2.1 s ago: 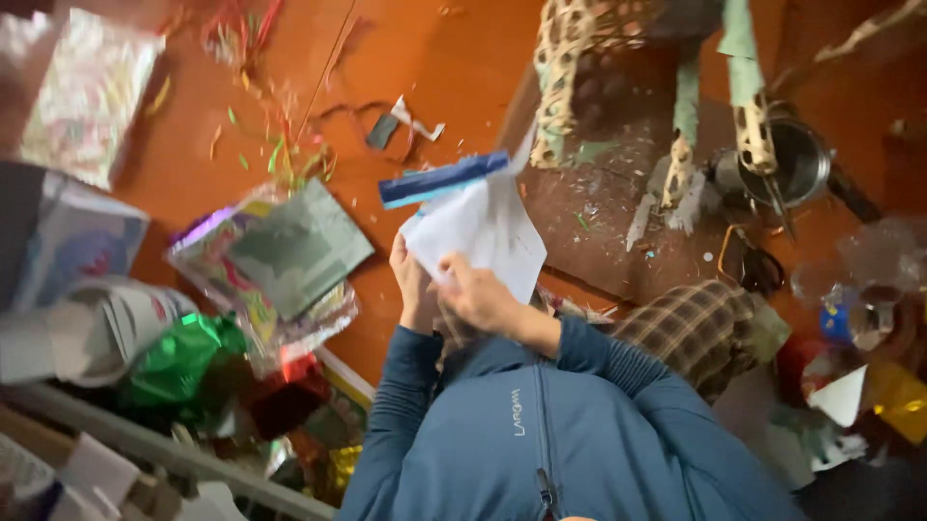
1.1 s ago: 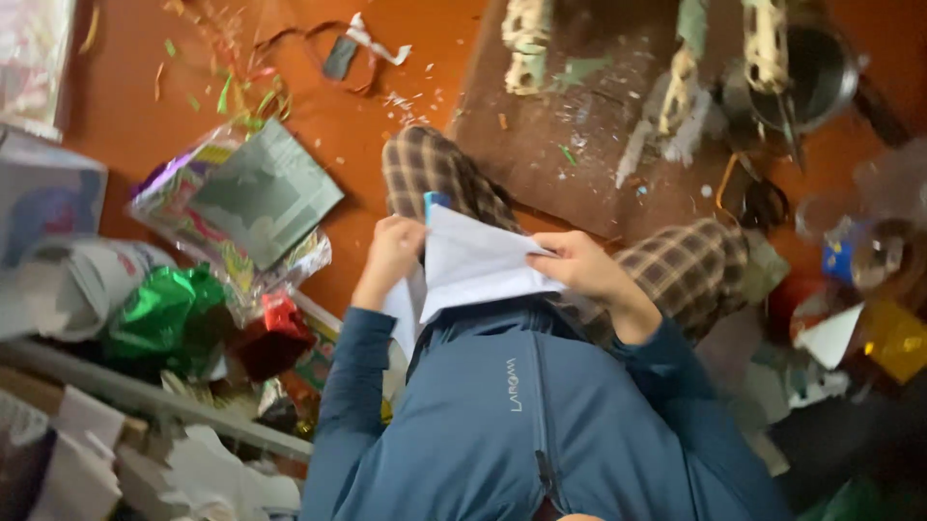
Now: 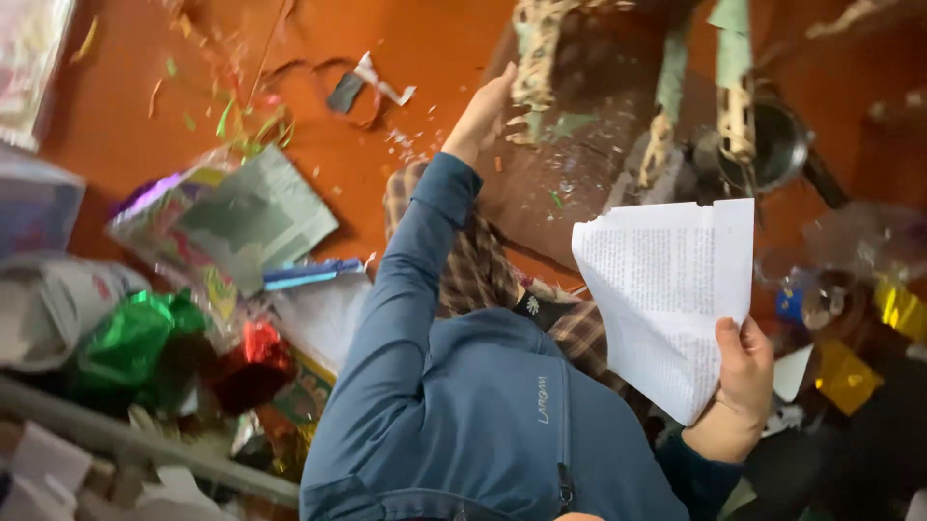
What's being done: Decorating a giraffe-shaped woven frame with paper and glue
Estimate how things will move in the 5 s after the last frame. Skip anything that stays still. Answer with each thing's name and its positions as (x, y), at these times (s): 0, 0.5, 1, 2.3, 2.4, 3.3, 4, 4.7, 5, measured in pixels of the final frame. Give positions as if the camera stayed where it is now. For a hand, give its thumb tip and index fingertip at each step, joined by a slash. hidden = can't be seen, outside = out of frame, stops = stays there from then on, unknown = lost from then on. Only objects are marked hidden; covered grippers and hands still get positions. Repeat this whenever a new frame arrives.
white printed paper sheet: (669, 297) (647, 242) (678, 348) (776, 367) stops
woven bamboo giraffe frame: (547, 29) (588, 57) (683, 14) stops
green paper sheet with purple patch: hidden hidden hidden (827, 479) (882, 457) (764, 285) (734, 277) (862, 211) (735, 278)
grey-green paper sheet: hidden hidden hidden hidden hidden hidden (735, 235) (593, 137) (634, 132)
left hand: (509, 71)/(528, 84) (538, 127)/(535, 120) (515, 185)/(523, 185) (639, 219)/(642, 210) (690, 260)/(711, 241) (829, 197)/(832, 197) (753, 221)/(779, 193) (572, 64)/(575, 64) (588, 109)/(599, 110)
right hand: (721, 322)/(714, 304) (697, 273)/(696, 270) (697, 383)/(688, 383) outside outside (851, 206)/(851, 193) (819, 202)/(799, 217) outside (899, 190)/(873, 199)

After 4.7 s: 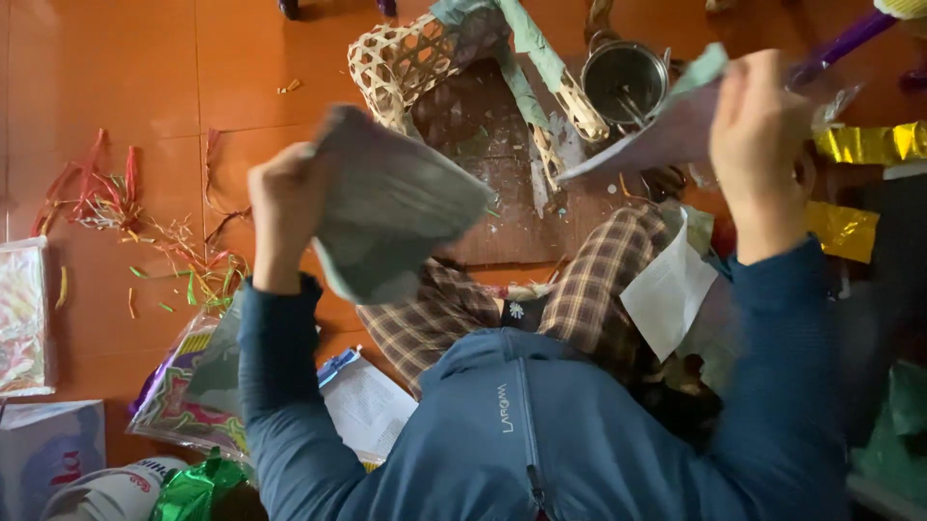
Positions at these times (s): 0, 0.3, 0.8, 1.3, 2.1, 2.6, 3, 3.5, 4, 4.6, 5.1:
green paper sheet with purple patch: (663, 133) (589, 245) (543, 205) (535, 281) (518, 226) (522, 217) (524, 213) (520, 218) (517, 239) (518, 225) (509, 220)
grey-green paper sheet: (391, 203) (441, 175) (492, 213) hidden hidden hidden hidden hidden hidden hidden hidden
wooden glue brush: (633, 109) (633, 109) (633, 109) (633, 109) (633, 109) (666, 124) (649, 131) (658, 123) (519, 205) (550, 274) (513, 213)
left hand: (334, 164)/(336, 163) (394, 178)/(400, 175) (469, 244)/(480, 212) (497, 289)/(484, 259) (498, 261)/(468, 247) (490, 261)/(485, 259) (492, 255)/(485, 254) (502, 257)/(490, 252) (506, 277)/(501, 269) (501, 265)/(498, 266) (495, 269)/(493, 267)
right hand: (723, 61)/(725, 74) (625, 121)/(619, 136) (618, 143)/(602, 152) (567, 265)/(586, 227) (664, 298)/(690, 289) (670, 154)/(671, 140) (649, 177)/(640, 175) (672, 179)/(663, 163) (561, 249)/(561, 235) (594, 333)/(586, 306) (533, 257)/(528, 233)

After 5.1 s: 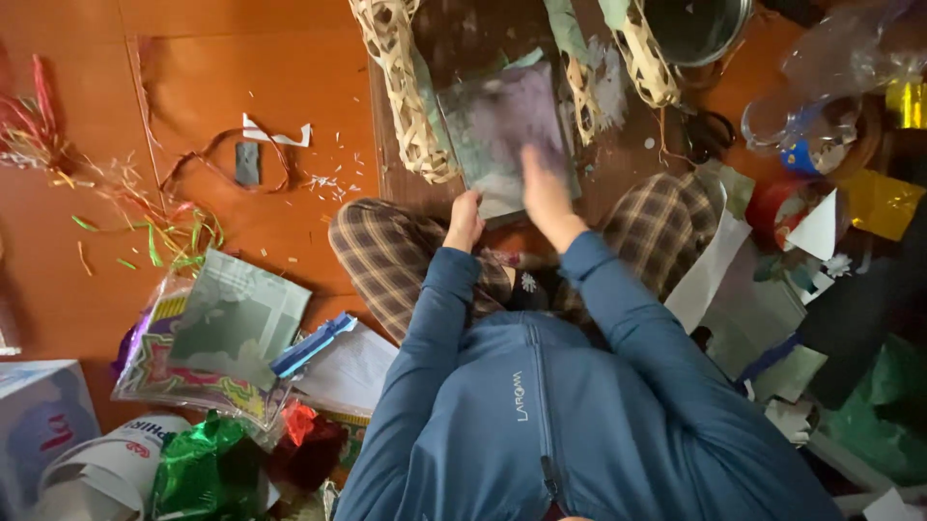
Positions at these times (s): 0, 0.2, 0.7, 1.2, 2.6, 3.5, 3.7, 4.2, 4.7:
white printed paper sheet: (710, 268) (710, 268) (710, 268) (710, 268) (710, 268) (636, 234) (537, 231) (450, 134) (447, 140)
woven bamboo giraffe frame: (394, 36) (394, 36) (394, 36) (394, 36) (394, 36) (398, 52) (403, 39) outside outside
green paper sheet with purple patch: (504, 133) (512, 139) (510, 138) (505, 129) (502, 98) stops
wooden glue brush: (516, 133) (571, 150) (581, 196) (572, 4) (706, 48) hidden hidden hidden hidden
left hand: (484, 187)/(480, 183) (486, 183)/(481, 180) (485, 181)/(487, 179) (484, 163)/(486, 161) (481, 199)/(483, 200) (416, 131)/(425, 119) (433, 158)/(437, 145) (386, 39)/(393, 64) (416, 44)/(398, 61)
right hand: (530, 180)/(526, 149) (583, 208)/(577, 171) (594, 245)/(595, 231) (576, 63)/(585, 41) (706, 64)/(718, 37) (660, 222)/(654, 222) (579, 180)/(577, 194) (509, 124)/(513, 89) (498, 135)/(512, 87)

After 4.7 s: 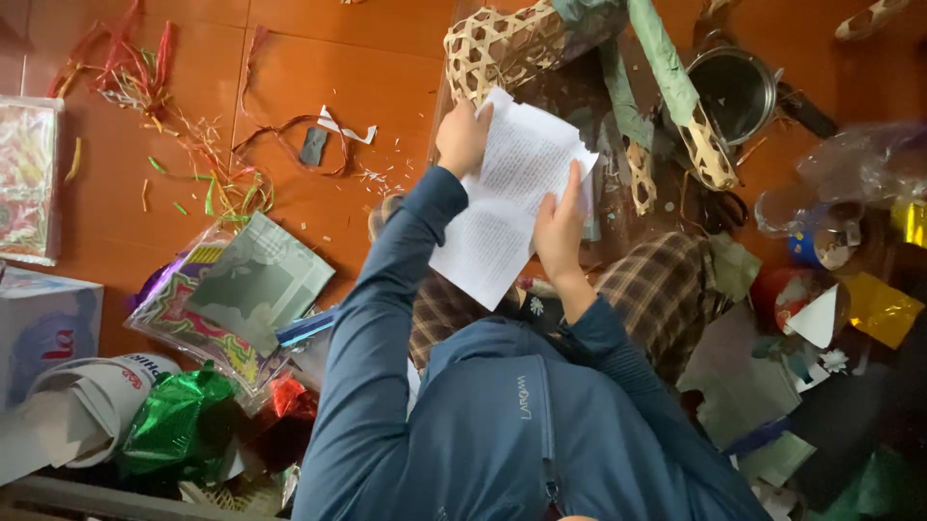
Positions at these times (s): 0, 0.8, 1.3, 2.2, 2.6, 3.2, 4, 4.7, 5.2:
white printed paper sheet: (507, 195) (509, 194) (487, 184) (492, 155) (510, 170) (516, 173) (504, 165) (478, 149) (479, 139)
woven bamboo giraffe frame: (524, 41) (495, 49) (476, 53) (469, 84) (479, 93) (483, 97) (475, 105) (456, 103) (457, 96)
left hand: (489, 106)/(469, 115) (501, 125)/(472, 138) (480, 115)/(481, 137) (510, 182)/(485, 148) (504, 175)/(500, 169) (511, 175)/(503, 167) (520, 195)/(506, 178) (514, 193)/(505, 178) (520, 209)/(499, 175)
right hand: (549, 199)/(572, 162) (472, 173)/(495, 136) (476, 189)/(499, 141) (518, 137)/(503, 143) (520, 231)/(521, 227) (506, 230)/(540, 200) (512, 218)/(506, 205) (499, 218)/(494, 215) (510, 196)/(513, 192)

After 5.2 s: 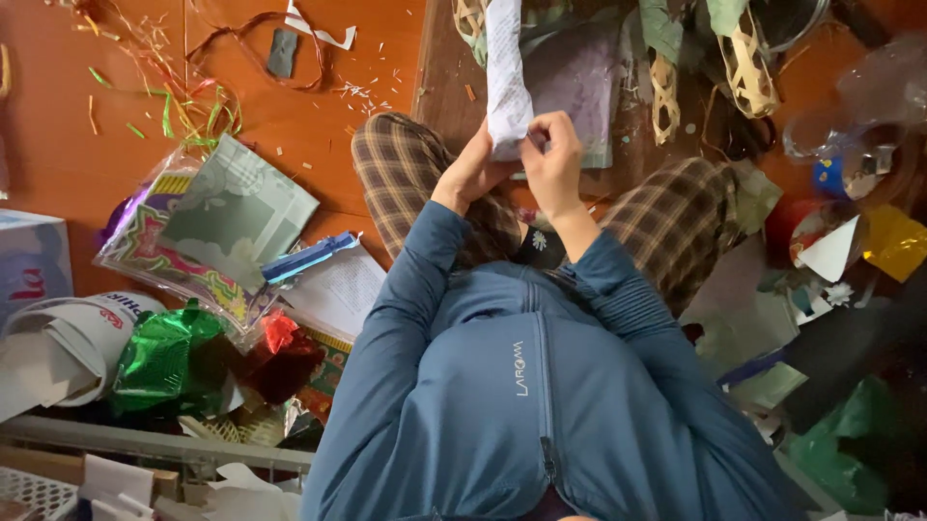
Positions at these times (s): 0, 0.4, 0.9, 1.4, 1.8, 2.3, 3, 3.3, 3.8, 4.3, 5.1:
white printed paper sheet: (505, 84) (506, 91) (502, 94) (475, 85) (477, 84) (502, 70) (505, 55) (507, 48) (506, 71) (512, 53) (512, 53)
woven bamboo giraffe frame: (475, 17) (483, 31) (492, 43) (482, 40) (467, 21) outside outside outside outside outside outside
green paper sheet with purple patch: (572, 84) (572, 84) (572, 84) (572, 84) (559, 108) (608, 180) (508, 130) (522, 171) (564, 252) (560, 188) (492, 90)
left hand: (534, 148)/(508, 101) (514, 122)/(522, 115) (508, 115)/(521, 119) (477, 91)/(488, 97) (480, 102)/(492, 106) (502, 92)/(521, 112) (505, 110)/(501, 94) (507, 120)/(500, 100) (499, 160)/(499, 90) (485, 185)/(484, 185) (433, 106)/(434, 118)
right hand: (523, 134)/(529, 130) (521, 131)/(522, 129) (514, 122)/(517, 121) (503, 196)/(511, 154) (569, 124)/(568, 128) (554, 218)/(552, 216) outside (512, 77)/(498, 74) (566, 154)/(546, 154) (594, 35)/(592, 35) outside

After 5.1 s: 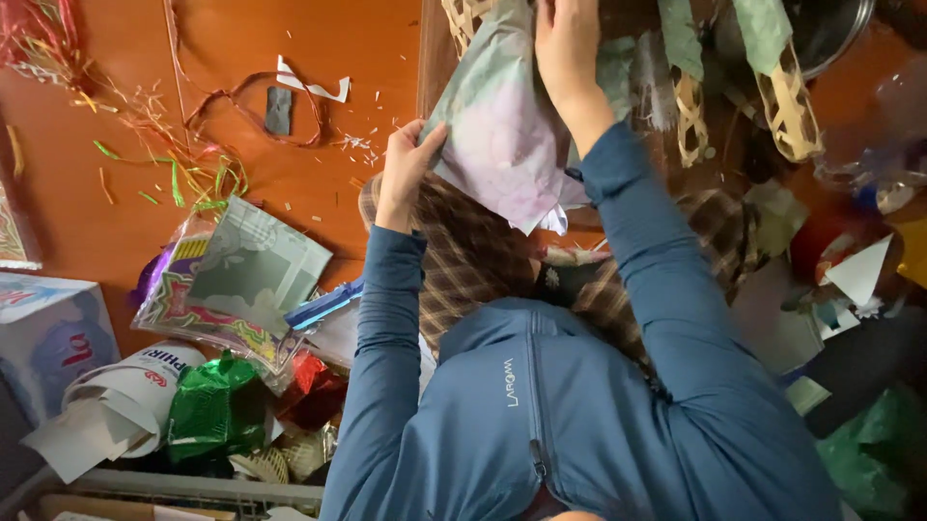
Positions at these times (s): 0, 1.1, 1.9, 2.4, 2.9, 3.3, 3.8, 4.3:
white printed paper sheet: (552, 220) (539, 214) (537, 210) (535, 207) (540, 210) (545, 216) (548, 203) (536, 183)
woven bamboo giraffe frame: (471, 17) (452, 70) (497, 100) (529, 96) (534, 77) (525, 82) (503, 66) (485, 81)
green paper sheet with purple patch: (500, 127) (482, 126) (520, 119) (527, 130) (527, 125) (524, 130) (521, 125) (510, 110)
left hand: (441, 130)/(442, 141) (538, 107)/(492, 74) (535, 105)/(515, 74) (532, 108)/(520, 80) (537, 108)/(520, 86) (499, 112)/(534, 113) (541, 174)/(544, 154) (530, 145)/(524, 125)
right hand: (532, 3)/outside (513, 57)/(510, 81) (515, 172)/(537, 123) (549, 174)/(567, 127) (553, 113)/(551, 111) (547, 111)/(539, 106) (493, 113)/(504, 57) (532, 99)/(543, 61)

